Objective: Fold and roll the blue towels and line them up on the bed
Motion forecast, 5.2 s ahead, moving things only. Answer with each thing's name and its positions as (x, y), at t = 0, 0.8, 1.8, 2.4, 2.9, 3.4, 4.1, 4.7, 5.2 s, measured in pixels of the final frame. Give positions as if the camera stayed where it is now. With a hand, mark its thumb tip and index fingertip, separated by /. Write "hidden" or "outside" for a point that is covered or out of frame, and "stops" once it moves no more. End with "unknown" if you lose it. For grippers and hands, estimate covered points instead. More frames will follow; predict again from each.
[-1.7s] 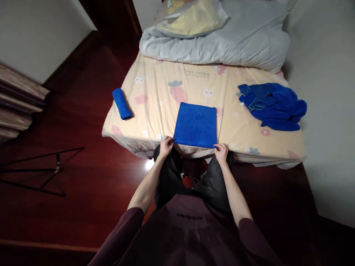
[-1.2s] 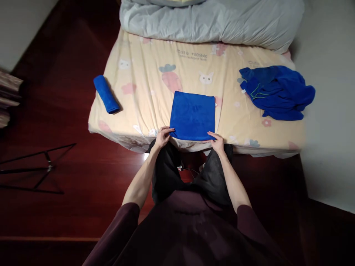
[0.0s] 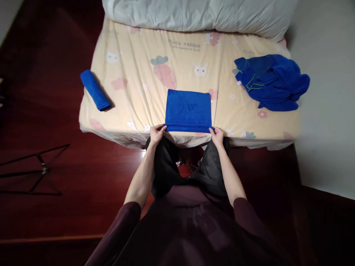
blue towel: (189, 112) (188, 115) (189, 116) (189, 115) (189, 114) (189, 114) (188, 115) (188, 120) (188, 120)
left hand: (166, 126)/(166, 126) (166, 126)/(166, 129) (166, 131)/(163, 124) (168, 136)/(173, 125) (166, 134)/(173, 125) (164, 132)/(169, 126) (165, 129)/(166, 126) (165, 129)/(164, 128) (165, 129)/(164, 128)

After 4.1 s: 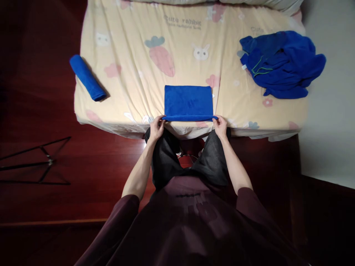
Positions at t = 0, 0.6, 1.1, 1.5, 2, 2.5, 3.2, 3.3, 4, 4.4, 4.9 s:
blue towel: (189, 104) (188, 110) (188, 110) (188, 109) (188, 109) (188, 109) (188, 109) (188, 109) (188, 109) (187, 112) (187, 112)
left hand: (165, 119)/(166, 116) (164, 119)/(163, 118) (165, 119)/(164, 119) (165, 119)/(162, 117) (172, 126)/(170, 116) (172, 128)/(174, 116) (164, 126)/(170, 116) (164, 126)/(169, 116) (163, 120)/(165, 117) (164, 118)/(162, 123) (164, 119)/(161, 121)
right hand: (213, 118)/(212, 116) (212, 117)/(212, 116) (213, 118)/(213, 116) (214, 117)/(214, 116) (212, 120)/(210, 117) (203, 125)/(203, 118) (212, 124)/(206, 115) (212, 124)/(207, 115) (214, 120)/(211, 116) (213, 117)/(211, 120) (212, 118)/(212, 119)

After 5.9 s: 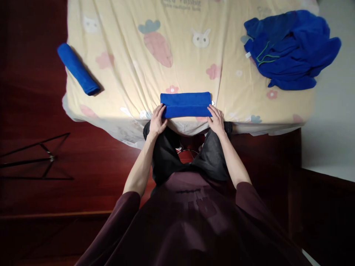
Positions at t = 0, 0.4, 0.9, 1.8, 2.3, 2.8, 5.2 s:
blue towel: (186, 106) (186, 105) (187, 108) (188, 113) (188, 112) (189, 112) (165, 94)
left hand: (169, 120)/(166, 106) (163, 119)/(166, 110) (162, 114)/(162, 108) (162, 110)/(164, 111) (163, 111)/(163, 117) (164, 109)/(163, 114) (153, 87)/(155, 89)
right hand: (209, 117)/(206, 107) (213, 117)/(208, 108) (214, 112)/(212, 107) (215, 110)/(215, 108) (215, 109)/(214, 108) (213, 107)/(213, 109) (180, 112)/(178, 102)

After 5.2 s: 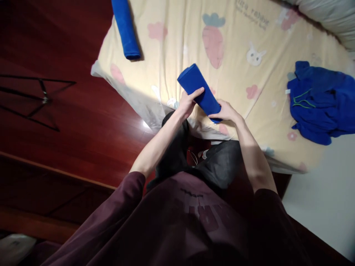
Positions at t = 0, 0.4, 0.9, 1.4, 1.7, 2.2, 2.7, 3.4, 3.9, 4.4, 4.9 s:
blue towel: (200, 92) (149, 24) (126, 28) (125, 18) (118, 14) (131, 40) stops
blue towel with green trim: (309, 105) (309, 105) (309, 105) (309, 105) (309, 105) (309, 105) (309, 105) (309, 105) (316, 105) outside (229, 122)
left hand: (202, 84)/(200, 86) (147, 27)/(134, 26) (110, 22)/(98, 11) (120, 23)/outside (112, 35)/outside (135, 75)/(130, 64) (185, 137)/(187, 134) (188, 136)/(188, 134) (189, 135)/(188, 134) (187, 138)/(188, 134) (180, 148)/(183, 147)
right hand: (209, 117)/(210, 106) (145, 78)/(150, 64) (122, 66)/(131, 57) (122, 66)/(131, 46) (145, 76)/(164, 60) (214, 121)/(220, 120) (279, 138)/(285, 137) unknown

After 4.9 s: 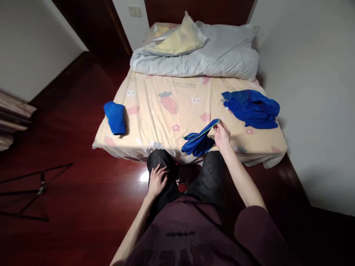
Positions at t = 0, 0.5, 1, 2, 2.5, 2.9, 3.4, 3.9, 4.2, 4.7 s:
blue towel with green trim: (200, 140) (210, 141) (245, 161) (184, 117) (185, 141) (187, 139) (184, 95) (181, 120) (182, 122) (182, 127)
left hand: (167, 175)/(169, 173) (197, 148)/(197, 140) (212, 167)/(214, 165) (116, 100)/(115, 101) (73, 117)/(86, 118) (116, 108)/(118, 109) (103, 75)/(106, 77) (145, 138)/(147, 138) (142, 138)/(144, 138) (140, 146)/(144, 146)
right hand: (215, 119)/(217, 120) (217, 127)/(220, 126) unknown

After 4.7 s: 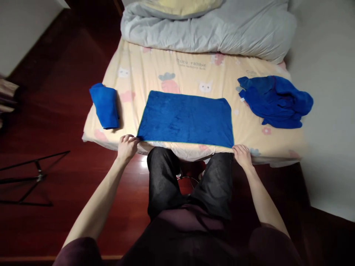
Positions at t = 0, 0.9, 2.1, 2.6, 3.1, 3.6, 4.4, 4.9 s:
left hand: (137, 144)/(142, 143) (179, 126)/(178, 118) (153, 124)/(149, 117) stops
right hand: (235, 149)/(231, 150) (180, 126)/(182, 118) unknown

